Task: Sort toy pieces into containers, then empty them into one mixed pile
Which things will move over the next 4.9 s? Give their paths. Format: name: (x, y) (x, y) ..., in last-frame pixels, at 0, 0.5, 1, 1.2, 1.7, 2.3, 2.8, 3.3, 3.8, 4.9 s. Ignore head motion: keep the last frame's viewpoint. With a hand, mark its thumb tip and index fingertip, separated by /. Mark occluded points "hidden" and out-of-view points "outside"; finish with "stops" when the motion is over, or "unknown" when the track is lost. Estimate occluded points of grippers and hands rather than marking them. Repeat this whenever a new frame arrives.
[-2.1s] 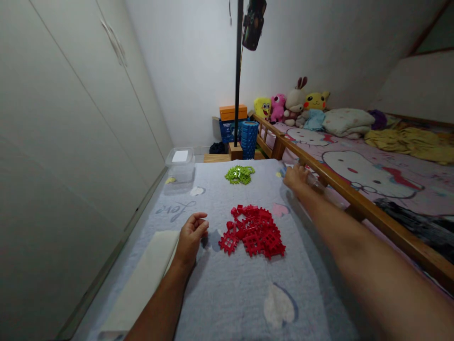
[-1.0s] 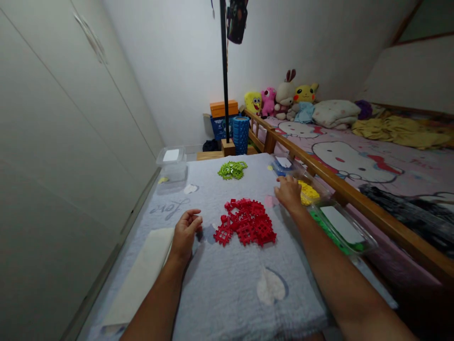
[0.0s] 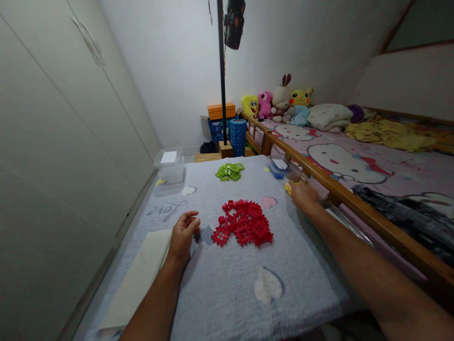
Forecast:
left hand: (200, 219)/(197, 215) (200, 219)/(197, 215) (200, 219)/(197, 215) (200, 219)/(197, 215) (200, 219)/(197, 215) (200, 219)/(197, 215) (200, 219)/(197, 215) (200, 219)/(197, 215) (200, 220)/(197, 215) (229, 253)/(222, 216)
right hand: (294, 187)/(292, 185) (280, 171)/(277, 173) (274, 171)/(275, 170) (276, 170)/(276, 171) (277, 169)/(276, 170) (277, 170)/(276, 171) (277, 172)/(277, 170) (274, 171)/(272, 171) (269, 172)/(269, 165) (240, 215)/(237, 201)

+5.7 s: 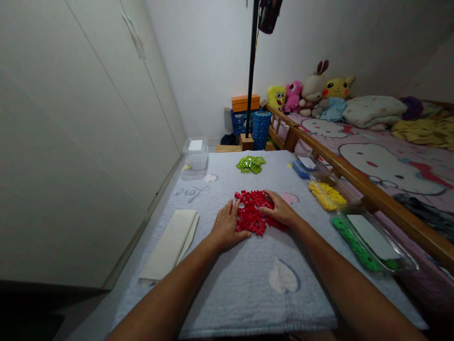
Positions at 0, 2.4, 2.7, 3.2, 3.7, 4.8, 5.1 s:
clear plastic container: (196, 153) (197, 152) (205, 165) (220, 195) (225, 205) stops
clear lid with white label: (196, 145) (196, 143) (205, 157) (220, 186) (225, 197) (200, 191) (198, 193)
left hand: (249, 236)/(240, 202) (202, 155)/(200, 155) (211, 175)/(207, 175) (227, 209)/(222, 209) (231, 220)/(224, 215) (189, 202)/(189, 199) (195, 206)/(190, 200)
right hand: (259, 209)/(260, 192) (271, 197)/(270, 193) stops

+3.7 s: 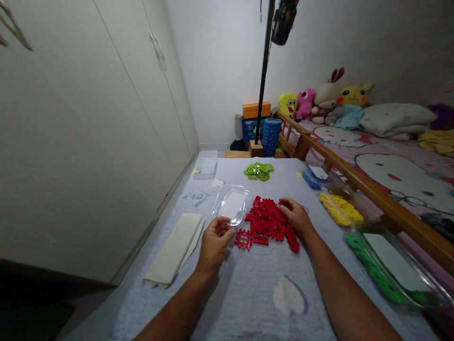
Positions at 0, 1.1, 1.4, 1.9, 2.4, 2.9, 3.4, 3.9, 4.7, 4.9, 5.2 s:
pile of red toy pieces: (268, 221) (268, 221) (268, 221) (268, 221) (268, 221) (268, 221) (268, 220) (269, 221) (277, 227) (279, 227) (281, 230)
clear lid with white label: (231, 204) (207, 196) stops
left hand: (236, 228)/(229, 222) (196, 206)/(196, 203) (201, 210)/(197, 204) (226, 223)/(229, 221) (220, 226)/(226, 219) (242, 248)/(249, 244) (248, 251)/(249, 236) (257, 256)/(256, 230) (274, 217)/(267, 200) (273, 209)/(263, 197) (279, 221)/(277, 206)

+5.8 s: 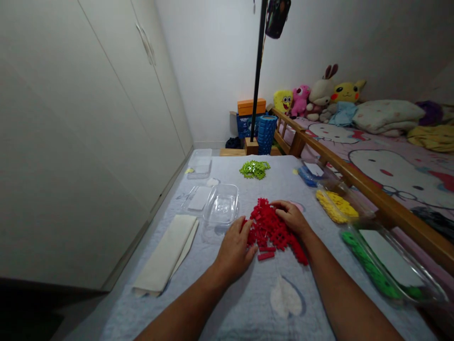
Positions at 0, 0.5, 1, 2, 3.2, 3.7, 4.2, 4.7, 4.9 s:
pile of red toy pieces: (270, 228) (269, 227) (269, 227) (260, 232) stops
clear plastic container: (221, 209) (221, 209) (221, 209) (224, 206) (230, 209) stops
red square toy piece: hidden hidden hidden (281, 210) (232, 214) (232, 214) (232, 214) (232, 214) hidden
red square toy piece: hidden hidden hidden hidden hidden (283, 214) (284, 205) (234, 210) (231, 216)
left hand: (253, 249)/(253, 223) (251, 249)/(252, 228) (255, 244)/(255, 231) (228, 220)/(228, 211) (216, 210)/(213, 206) stops
right hand: (276, 211)/(269, 207) (281, 208)/(274, 201) (281, 207)/(275, 203) (279, 210)/(275, 208) (256, 206)/(251, 206) (287, 211)/(282, 210) (288, 203)/(285, 202) (241, 207)/(238, 206) (238, 208)/(236, 209)

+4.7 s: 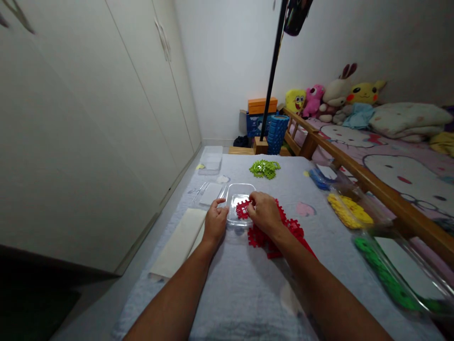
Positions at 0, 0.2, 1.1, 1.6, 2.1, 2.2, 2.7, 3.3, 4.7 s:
red square toy piece: hidden hidden (282, 211) (263, 201) (244, 213) stops
right hand: (252, 204)/(249, 204) (249, 205)/(247, 206) (284, 208)/(279, 208) (268, 197)/(270, 197) (255, 203)/(251, 202) (263, 199)/(257, 198) (281, 207)/(274, 199) (300, 242)/(295, 215) (264, 210)/(258, 199)

